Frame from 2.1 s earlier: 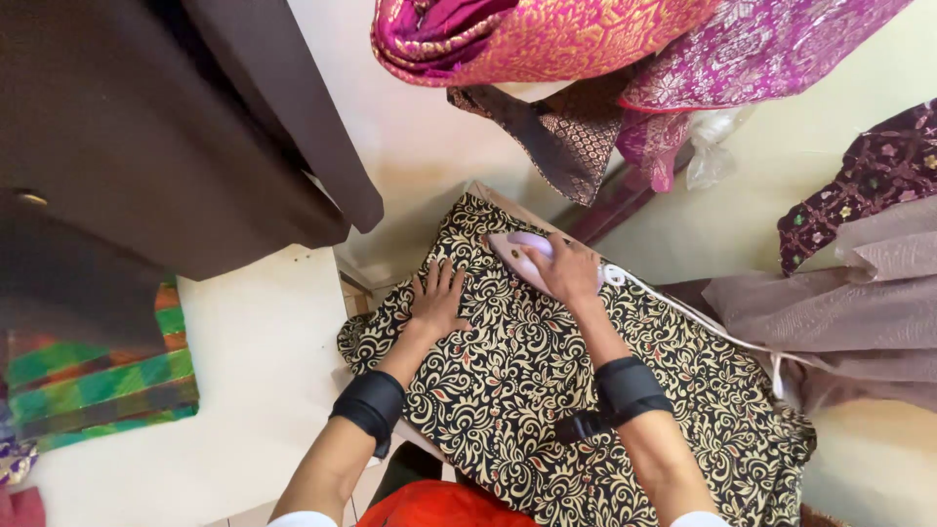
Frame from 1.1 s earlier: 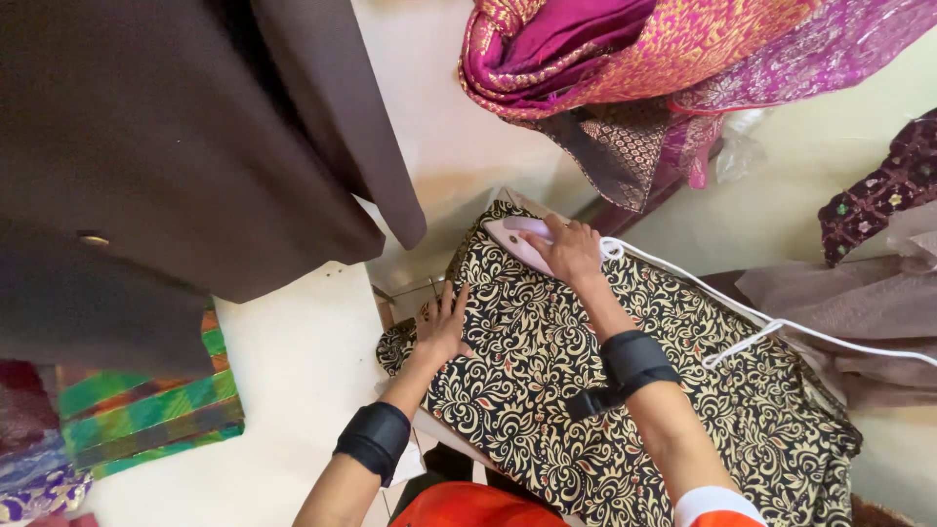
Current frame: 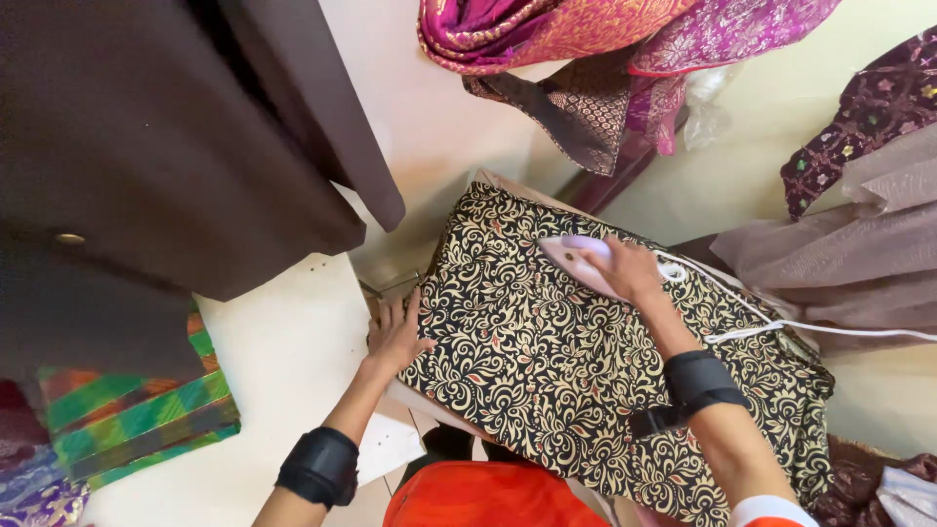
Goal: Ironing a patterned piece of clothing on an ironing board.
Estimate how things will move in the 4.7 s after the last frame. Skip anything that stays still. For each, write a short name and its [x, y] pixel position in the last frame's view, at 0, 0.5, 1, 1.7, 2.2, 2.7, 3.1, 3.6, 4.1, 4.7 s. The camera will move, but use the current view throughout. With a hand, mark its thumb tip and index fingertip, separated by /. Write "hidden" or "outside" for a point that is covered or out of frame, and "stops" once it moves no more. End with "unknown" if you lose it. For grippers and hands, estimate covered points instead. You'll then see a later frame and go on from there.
lilac and white corded iron: [589, 263] [487, 254] [561, 304] [500, 315] [491, 352] [532, 409] [494, 406] [511, 434] [456, 430] [526, 439]
left hand: [434, 343]/[413, 289] [435, 401]/[403, 343] [438, 397]/[399, 340] [424, 394]/[395, 342] [417, 396]/[398, 349] [420, 400]/[401, 352] [422, 397]/[400, 357] [392, 389]/[399, 366] [381, 383]/[405, 369] [434, 389]/[447, 363]
right hand: [581, 256]/[603, 243] [475, 246]/[498, 230] [553, 297]/[574, 288] [490, 314]/[509, 296] [474, 348]/[494, 331] [515, 407]/[534, 388] [473, 403]/[496, 385] [497, 437]/[511, 410] [439, 436]/[465, 412] [511, 439]/[529, 416]

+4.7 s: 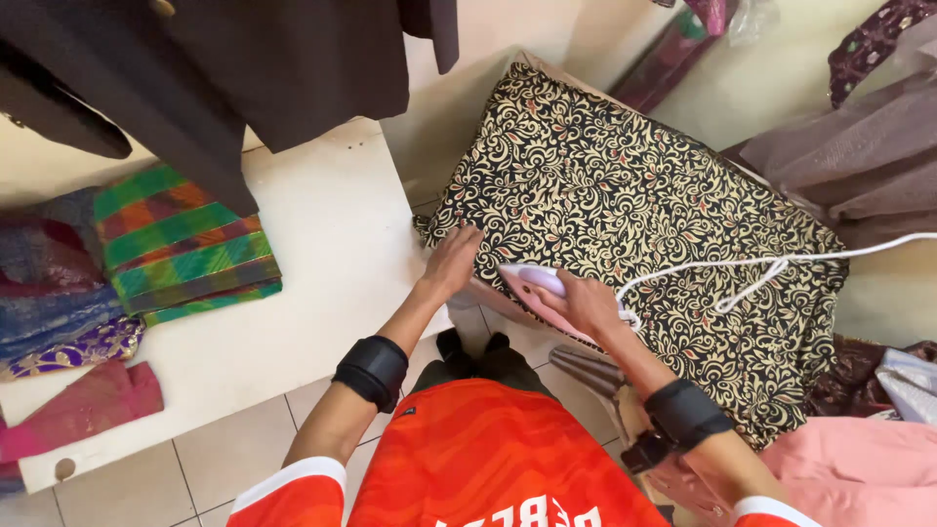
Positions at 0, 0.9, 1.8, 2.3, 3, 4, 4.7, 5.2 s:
lilac and white corded iron: [552, 296] [584, 309] [698, 362] [719, 369] [769, 353] [771, 320] [757, 303] [793, 312]
left hand: [463, 256]/[477, 232] [511, 274]/[537, 257] [595, 318]/[608, 287] [590, 347]/[608, 292] [589, 347]/[604, 291] [659, 319]/[682, 261] [661, 322]/[673, 251] [652, 320]/[664, 251]
right hand: [538, 293]/[555, 278] [568, 312]/[595, 313] [683, 368]/[699, 364] [706, 373]/[714, 365] [752, 358]/[766, 352] [756, 307]/[768, 307] [750, 292]/[757, 294] [784, 297]/[795, 300]

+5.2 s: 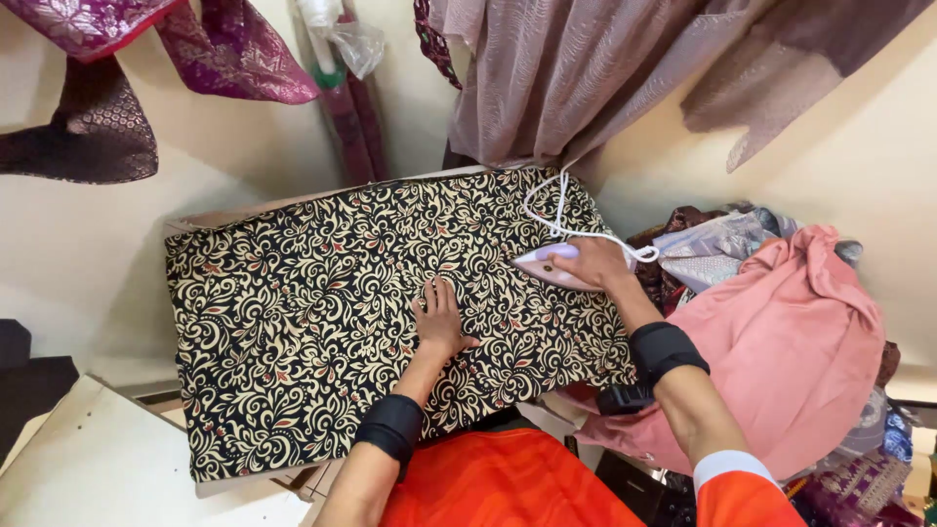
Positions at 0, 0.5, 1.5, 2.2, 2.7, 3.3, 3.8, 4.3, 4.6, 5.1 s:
lilac and white corded iron: [567, 265] [539, 262] [590, 238] [562, 237] [541, 235] [510, 250] [501, 257] [501, 257] [501, 257] [478, 255]
right hand: [550, 260]/[566, 248] [521, 261]/[536, 242] [577, 235]/[587, 228] [546, 238]/[556, 223] [526, 225]/[539, 217] [494, 239]/[485, 222] [534, 220]/[529, 207] [611, 213]/[612, 209] [600, 201]/[597, 200] [481, 255]/[488, 233]

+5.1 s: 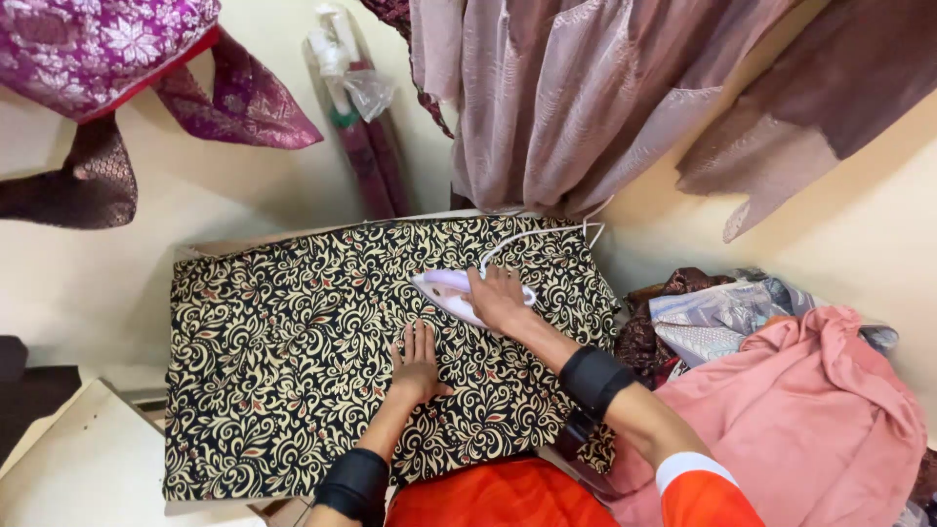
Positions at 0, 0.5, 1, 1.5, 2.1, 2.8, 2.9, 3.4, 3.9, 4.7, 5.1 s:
lilac and white corded iron: [464, 297] [546, 258] [520, 252] [507, 256] [554, 249] [566, 247] [553, 250] [565, 253] [554, 246] [561, 244] [511, 260]
left hand: [452, 392]/[423, 324] [455, 388]/[429, 322] [472, 335]/[459, 275] [473, 340]/[460, 278] [476, 338]/[461, 276] [476, 337]/[461, 275] [476, 335]/[463, 274] [476, 336]/[463, 273] [476, 337]/[462, 275] [476, 337]/[461, 277] [474, 335]/[450, 276]
right hand: [464, 300]/[474, 278] [552, 252]/[558, 230] [509, 245]/[524, 228] [492, 244]/[512, 221] [538, 230]/[557, 219] [552, 227]/[574, 219] [539, 231]/[560, 218] [552, 235]/[571, 221] [540, 227]/[560, 209] [549, 224]/[566, 212] [498, 248]/[512, 232]

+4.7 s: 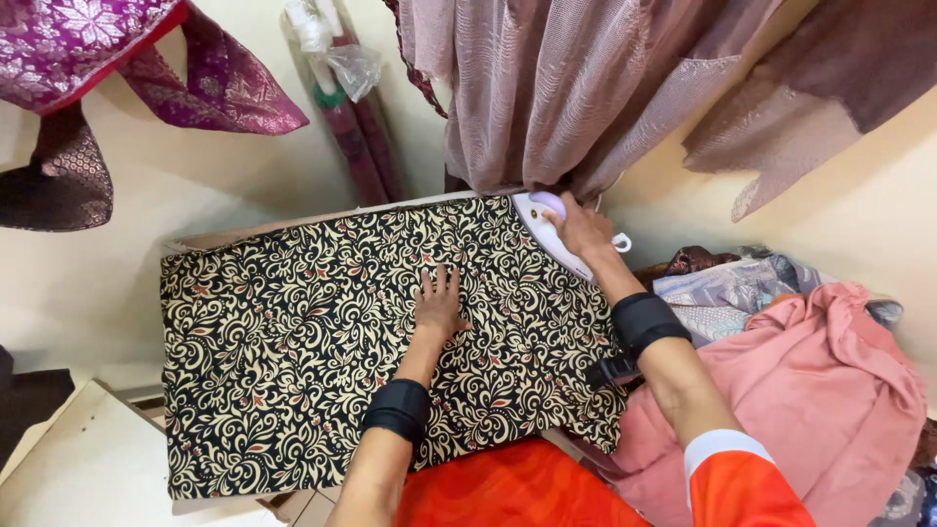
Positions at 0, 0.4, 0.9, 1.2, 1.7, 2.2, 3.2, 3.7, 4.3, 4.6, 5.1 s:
lilac and white corded iron: [556, 233] [505, 251] [559, 236] [529, 253] [572, 243] [561, 273] [577, 277] [556, 284] [515, 271] [571, 246] [468, 247]
left hand: [472, 331]/[454, 269] [469, 329]/[443, 269] [458, 328]/[445, 275] [458, 329]/[444, 276] [459, 327]/[445, 275] [458, 325]/[444, 271] [454, 322]/[441, 270] [454, 324]/[440, 270] [453, 327]/[439, 273] [456, 326]/[441, 273] [455, 333]/[422, 285]
right hand: [543, 213]/[561, 200] [492, 240]/[506, 222] [543, 219]/[560, 206] [518, 243]/[532, 224] [558, 238]/[577, 221] [551, 275]/[564, 253] [569, 277]/[580, 258] [552, 286]/[559, 263] [507, 273]/[511, 250] [557, 245]/[565, 222] [455, 244]/[463, 221]

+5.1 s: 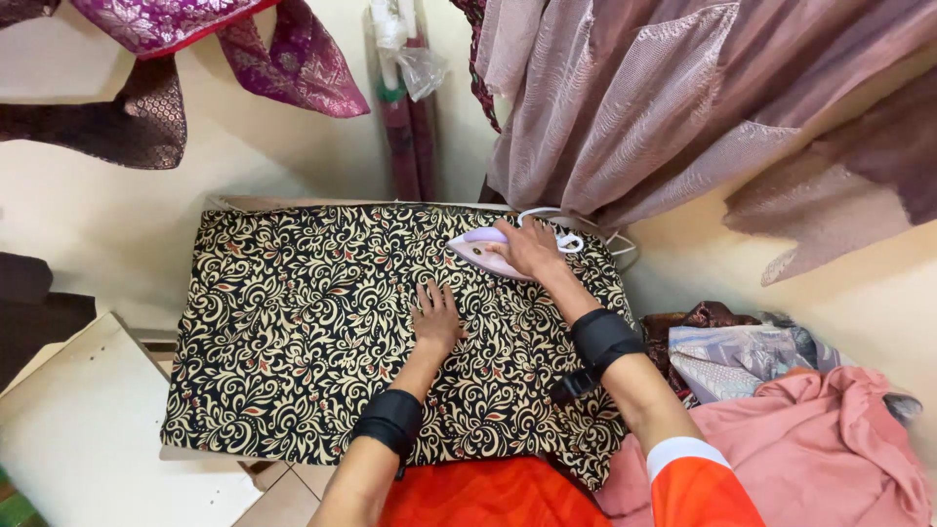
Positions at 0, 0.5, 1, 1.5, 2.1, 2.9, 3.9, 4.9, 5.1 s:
lilac and white corded iron: [498, 253] [563, 249] [513, 232] [538, 233] [602, 242] [591, 275] [545, 296] [587, 317] [595, 320]
right hand: [487, 248]/[498, 227] [554, 242]/[565, 220] [502, 225]/[512, 205] [523, 223]/[537, 207] [595, 232]/[608, 211] [584, 270]/[596, 251] [537, 297]/[544, 278] [577, 320]/[587, 299] [591, 322]/[603, 301]

